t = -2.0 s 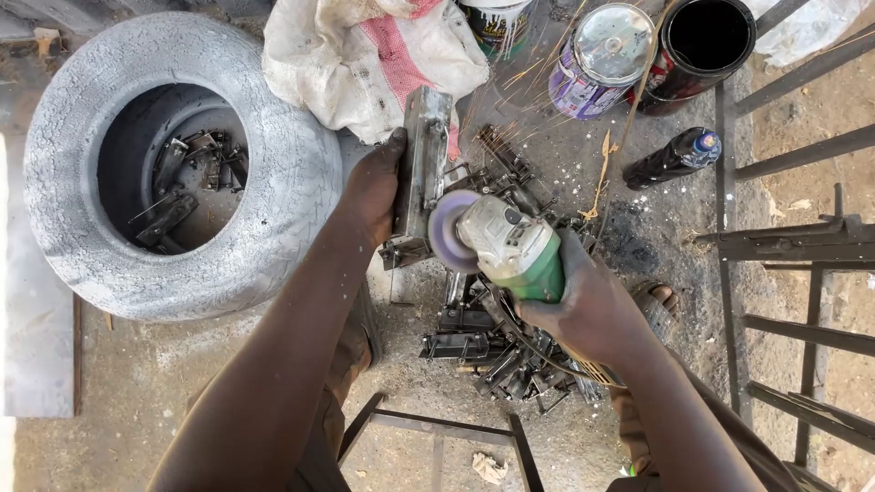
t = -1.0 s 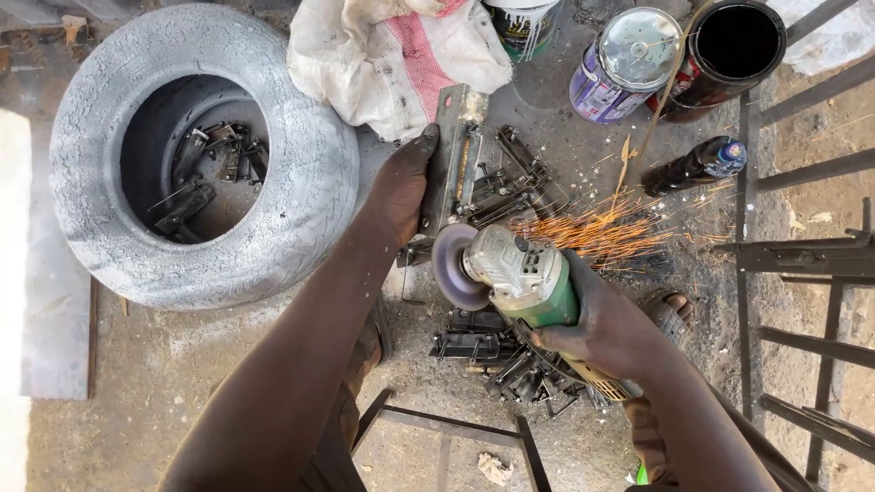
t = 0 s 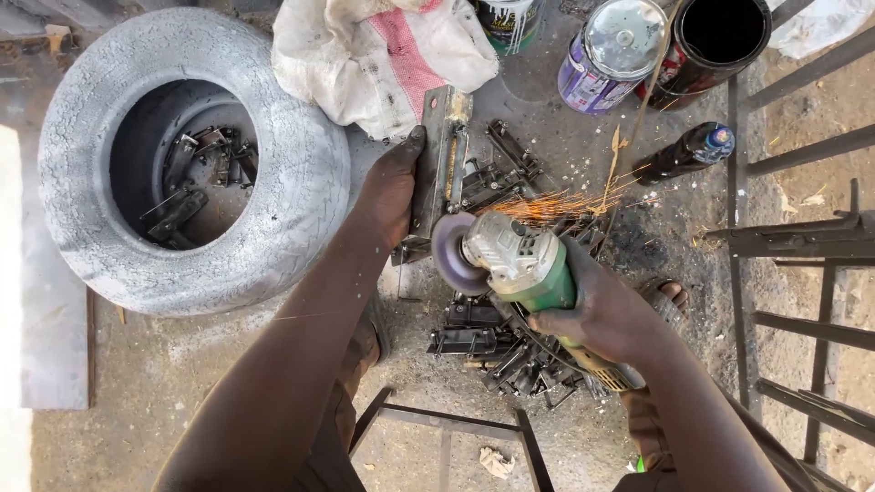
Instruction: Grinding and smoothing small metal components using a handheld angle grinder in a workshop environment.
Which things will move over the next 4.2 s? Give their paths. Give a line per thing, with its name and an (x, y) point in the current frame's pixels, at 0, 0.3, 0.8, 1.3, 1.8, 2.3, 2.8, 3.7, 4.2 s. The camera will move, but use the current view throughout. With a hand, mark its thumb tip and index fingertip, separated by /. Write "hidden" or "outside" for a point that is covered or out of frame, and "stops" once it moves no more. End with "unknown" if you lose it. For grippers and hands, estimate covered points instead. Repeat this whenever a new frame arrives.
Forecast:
green angle grinder: (526, 267) (529, 264) (540, 263) (532, 259) (538, 235) (549, 234) (543, 238) (520, 261) (518, 265)
rectangular steel latch piece: (440, 164) (437, 163) (422, 138) (425, 131) (458, 164) (469, 167) (460, 161) (397, 131) (427, 143)
left hand: (419, 133)/(430, 159) (416, 132)/(426, 160) (400, 113)/(401, 110) (393, 99)/(412, 90) (435, 128)/(452, 124) (448, 143)/(464, 140) (441, 138)/(457, 136) (361, 96)/(372, 93) (402, 108)/(416, 107)
right hand: (534, 327)/(534, 254) (538, 322)/(540, 255) (533, 313)/(531, 267) (516, 289)/(518, 263) (518, 272)/(517, 238) (534, 270)/(530, 239) (527, 276)/(523, 242) (501, 291)/(509, 261) (509, 302)/(502, 273)

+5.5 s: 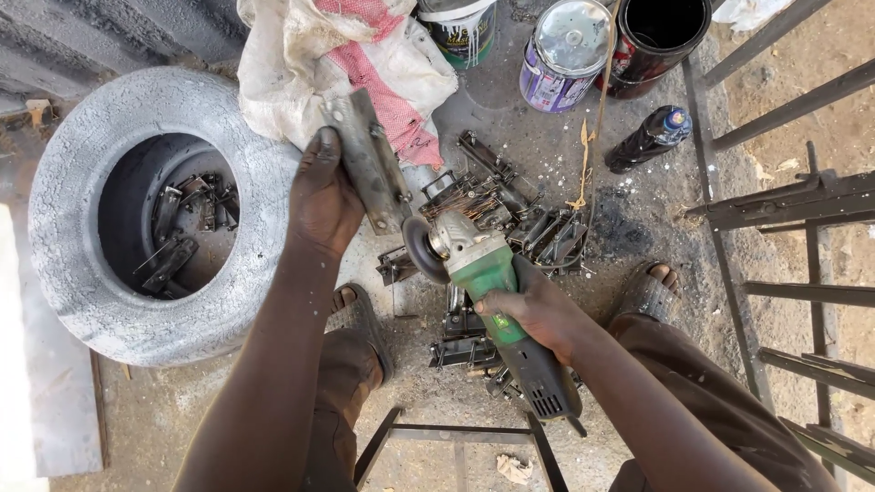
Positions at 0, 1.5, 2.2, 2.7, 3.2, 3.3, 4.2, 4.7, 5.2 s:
green angle grinder: (484, 272) (502, 246) (500, 250) (494, 253) (496, 233) (494, 240) (497, 230) stops
rectangular steel latch piece: (369, 161) (394, 197) (400, 204) (394, 207) (401, 220) (401, 220) (401, 218) (384, 199) (382, 191)
left hand: (329, 127)/(346, 122) (386, 147)/(401, 142) (393, 150)/(409, 148) (388, 160)/(403, 155) (389, 178)/(412, 190) (380, 170)/(402, 171) (380, 180)/(408, 181) (351, 158)/(367, 156) (343, 156)/(360, 153)
right hand: (477, 305)/(481, 280) (485, 299)/(493, 251) (483, 298)/(487, 246) (480, 314)/(485, 255) (489, 286)/(504, 229) (488, 294)/(502, 235) (494, 291)/(511, 229) (496, 281)/(523, 224) (490, 278)/(523, 221)

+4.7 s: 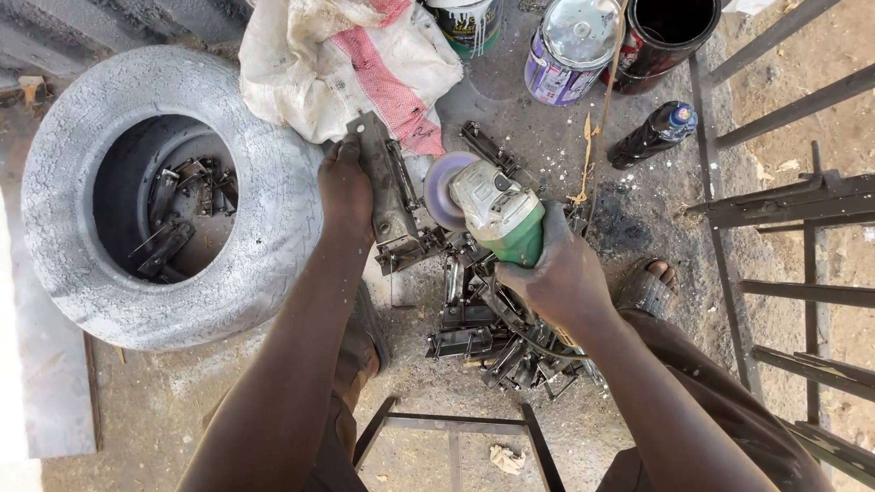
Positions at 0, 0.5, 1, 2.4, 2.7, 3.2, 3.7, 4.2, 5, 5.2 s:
green angle grinder: (502, 219) (500, 217) (499, 218) (508, 210) (506, 212) (566, 177) (570, 180) (521, 208) (573, 180) (589, 175)
rectangular steel latch piece: (386, 186) (384, 178) (394, 190) (408, 195) (408, 198) (441, 203) (424, 174) (401, 159) (351, 156) (353, 166)
left hand: (353, 143)/(369, 141) (345, 141)/(362, 138) (361, 148)/(376, 147) (398, 149)/(412, 158) (401, 154)/(418, 159) (427, 162)/(440, 169) (410, 135)/(418, 146) (363, 136)/(368, 139) (321, 144)/(339, 138) (290, 91)/(332, 102)
right hand: (497, 271)/(526, 215) (491, 268)/(526, 211) (493, 271)/(520, 213) (504, 267)/(525, 211) (499, 269)/(522, 214) (540, 236)/(579, 183) (534, 223)/(575, 192) (499, 262)/(535, 223) (536, 226)/(579, 194) (559, 215)/(591, 191)

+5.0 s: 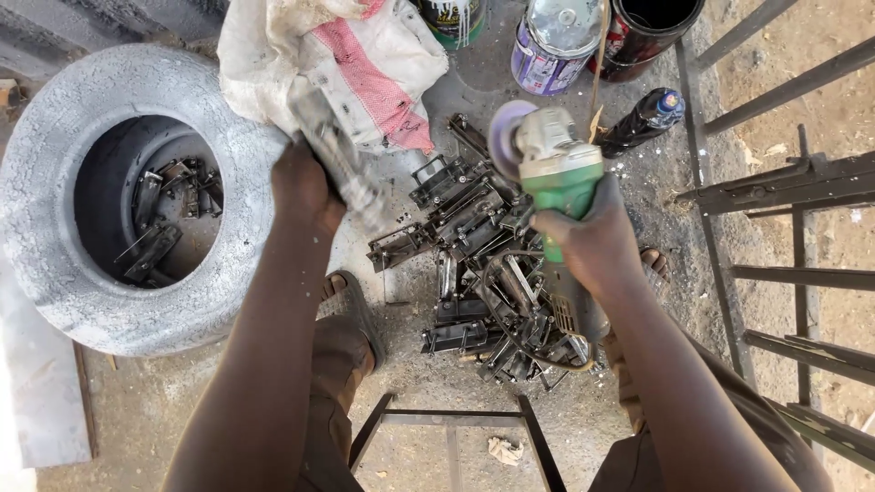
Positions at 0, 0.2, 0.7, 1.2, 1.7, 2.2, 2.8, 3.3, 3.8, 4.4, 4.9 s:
green angle grinder: (559, 171) (576, 166) (590, 160) (597, 160) (602, 159) (606, 160) (591, 157) (584, 166) (584, 175) (627, 185) (600, 185)
rectangular steel latch piece: (335, 153) (336, 164) (372, 169) (418, 171) (423, 198) (436, 200) (429, 183) (442, 172) (434, 174) (429, 161) (399, 171)
left hand: (303, 142)/(322, 135) (266, 88)/(313, 99) (326, 126)/(368, 143) (420, 197)/(407, 185) (405, 187)/(402, 189) (412, 192)/(410, 184) (419, 198)/(415, 187) (378, 128)/(395, 126) (426, 208)/(417, 200) (463, 198)/(446, 169) (417, 197)/(414, 177)
right hand: (524, 219)/(566, 185) (547, 208)/(579, 182) (547, 201)/(588, 182) (547, 191)/(586, 179) (552, 194)/(591, 178) (556, 200)/(598, 181) (543, 198)/(585, 180) (548, 205)/(592, 183) (534, 217)/(581, 191) (592, 218)/(622, 193) (566, 221)/(599, 180)

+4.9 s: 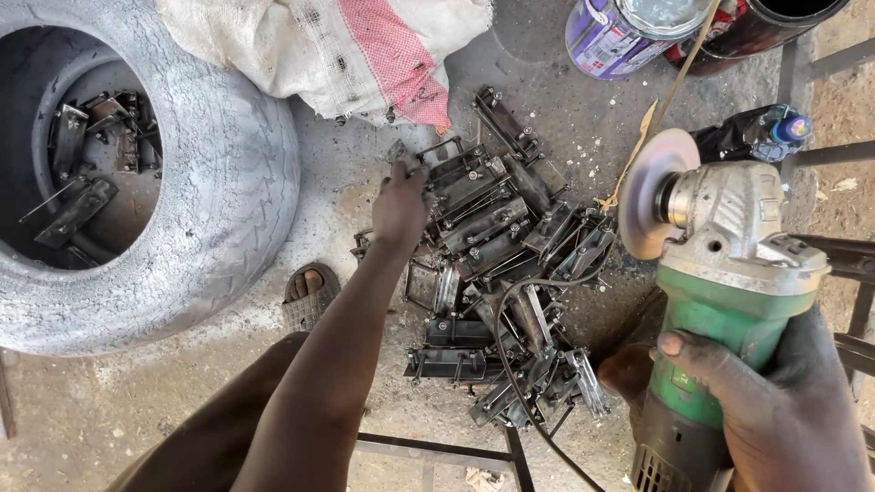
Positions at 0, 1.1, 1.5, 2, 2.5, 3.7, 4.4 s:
green angle grinder: (734, 287) (645, 242) (598, 261) (580, 272) (613, 259) (623, 259) (561, 284)
rectangular steel latch piece: (405, 161) (410, 199) (485, 235) (483, 207) (501, 241) (506, 243) (492, 258)
left hand: (423, 197)/(422, 169) (350, 169)/(380, 230) (446, 198)/(433, 278) (437, 185)/(423, 265) (454, 184)/(435, 279) (468, 201)/(462, 281) (448, 182)/(461, 269)
right hand: (670, 334)/(724, 270) (579, 321)/(660, 285) (558, 332)/(621, 302) (557, 349)/(618, 301) (586, 328)/(653, 285) (591, 335)/(661, 292) (547, 364)/(615, 305)

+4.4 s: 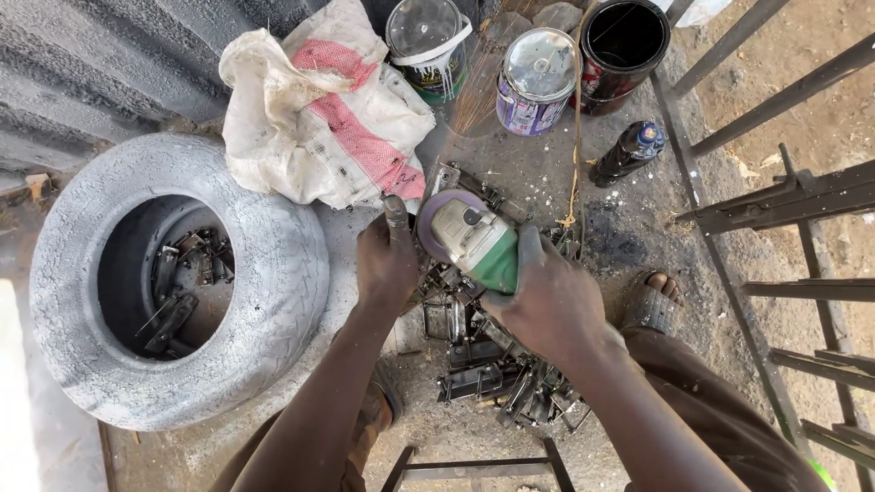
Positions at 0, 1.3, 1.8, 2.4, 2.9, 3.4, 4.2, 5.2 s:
green angle grinder: (480, 247) (523, 205) (571, 185) (519, 207) (494, 223) (491, 226) (494, 239) (515, 265)
rectangular steel latch piece: (424, 232) (445, 228) (410, 197) (410, 190) (406, 181) (408, 179) (399, 179) (396, 180)
left hand: (390, 198)/(418, 250) (417, 213)/(432, 255) (390, 180)/(411, 183) (402, 191)/(398, 184) (406, 191)/(405, 182) (405, 195)/(410, 177) (394, 190)/(397, 169) (390, 211)/(384, 179)
right hand: (484, 297)/(519, 254) (514, 259)/(561, 227) (555, 240)/(600, 205) (517, 257)/(555, 217) (506, 274)/(529, 222) (497, 275)/(526, 225) (503, 276)/(531, 221) (512, 304)/(510, 267)

